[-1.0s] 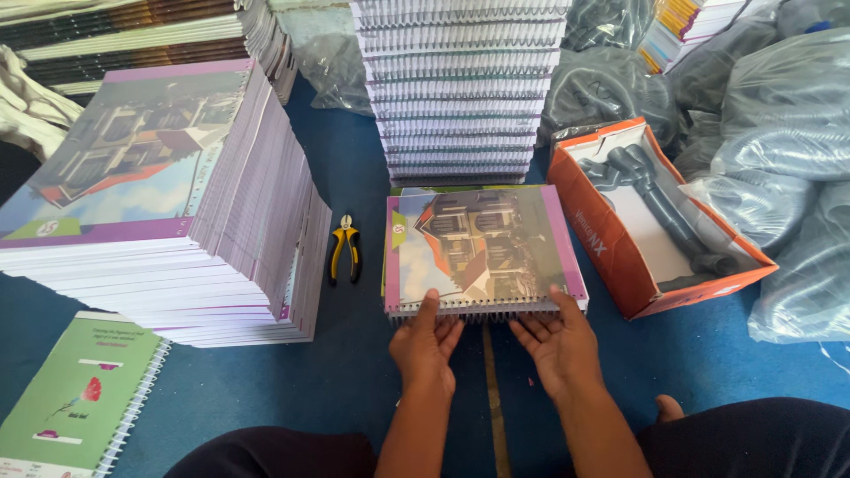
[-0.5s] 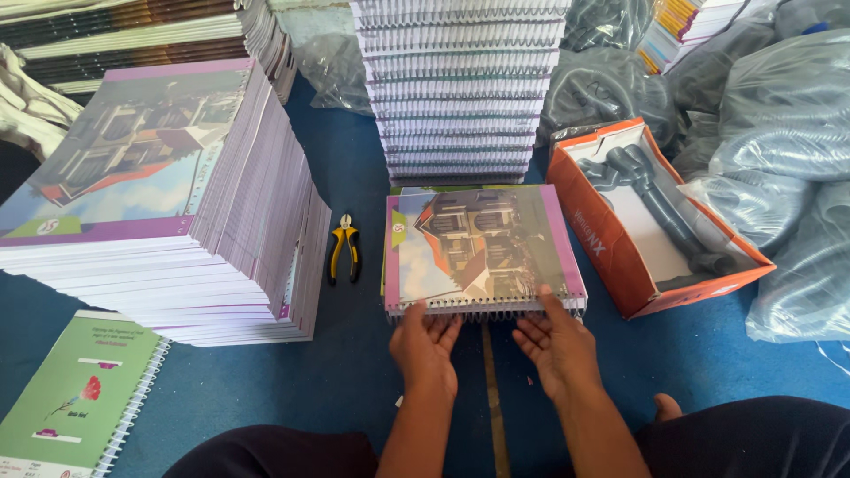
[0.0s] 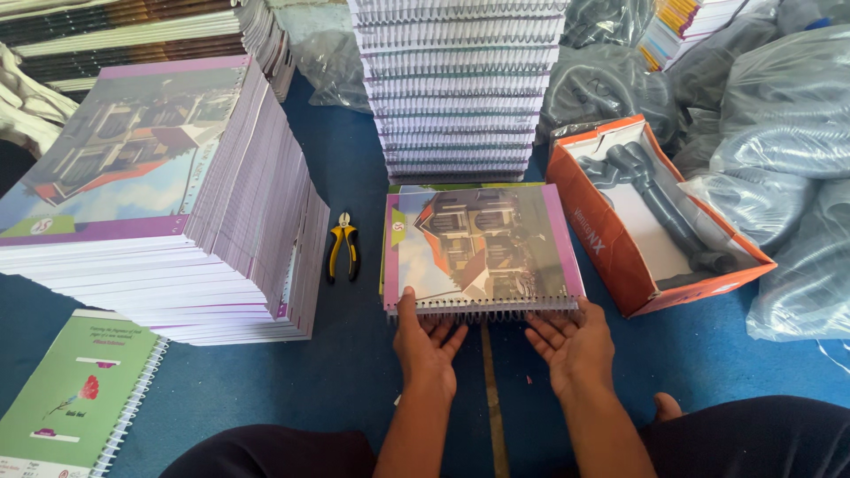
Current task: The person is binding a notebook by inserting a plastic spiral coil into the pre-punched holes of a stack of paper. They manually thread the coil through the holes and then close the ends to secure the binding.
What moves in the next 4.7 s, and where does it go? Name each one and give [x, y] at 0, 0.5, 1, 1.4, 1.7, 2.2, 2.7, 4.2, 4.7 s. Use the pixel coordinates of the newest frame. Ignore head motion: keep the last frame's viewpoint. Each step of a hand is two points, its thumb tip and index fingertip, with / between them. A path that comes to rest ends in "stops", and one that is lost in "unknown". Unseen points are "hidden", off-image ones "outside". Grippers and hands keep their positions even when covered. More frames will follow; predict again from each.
purple-edged spiral notebook: [481, 248] [482, 248] [482, 249] [482, 248] [478, 247] [478, 247] [482, 249] [479, 309] [478, 303]
left hand: [408, 291]/[427, 299] [401, 298]/[413, 306] [399, 301]/[415, 302] [439, 298]/[437, 292] [433, 290]/[448, 306] [435, 293]/[454, 306] [425, 305]/[433, 308] [477, 295]/[480, 265] [497, 293]/[481, 266]
right hand: [584, 298]/[553, 297] [589, 290]/[563, 288] [589, 294]/[563, 292] [584, 282]/[558, 306] [536, 294]/[528, 295] [543, 290]/[534, 299] [581, 297]/[567, 294] [558, 317]/[556, 299] [571, 304]/[581, 261]

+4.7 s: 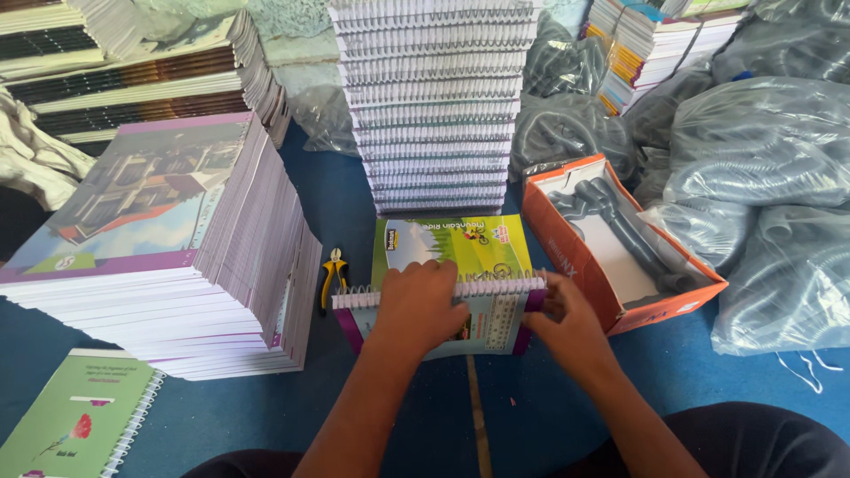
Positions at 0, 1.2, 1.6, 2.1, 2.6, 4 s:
left hand: [460, 306]/[446, 284] [539, 295]/[532, 273] [537, 294]/[534, 275] [536, 284]/[541, 275] [532, 291]/[535, 268] [537, 298]/[530, 249]
right hand: [524, 315]/[533, 279] [548, 289]/[537, 291] [547, 290]/[539, 296] [548, 279]/[539, 286] [551, 275]/[542, 278] [540, 277]/[527, 266]

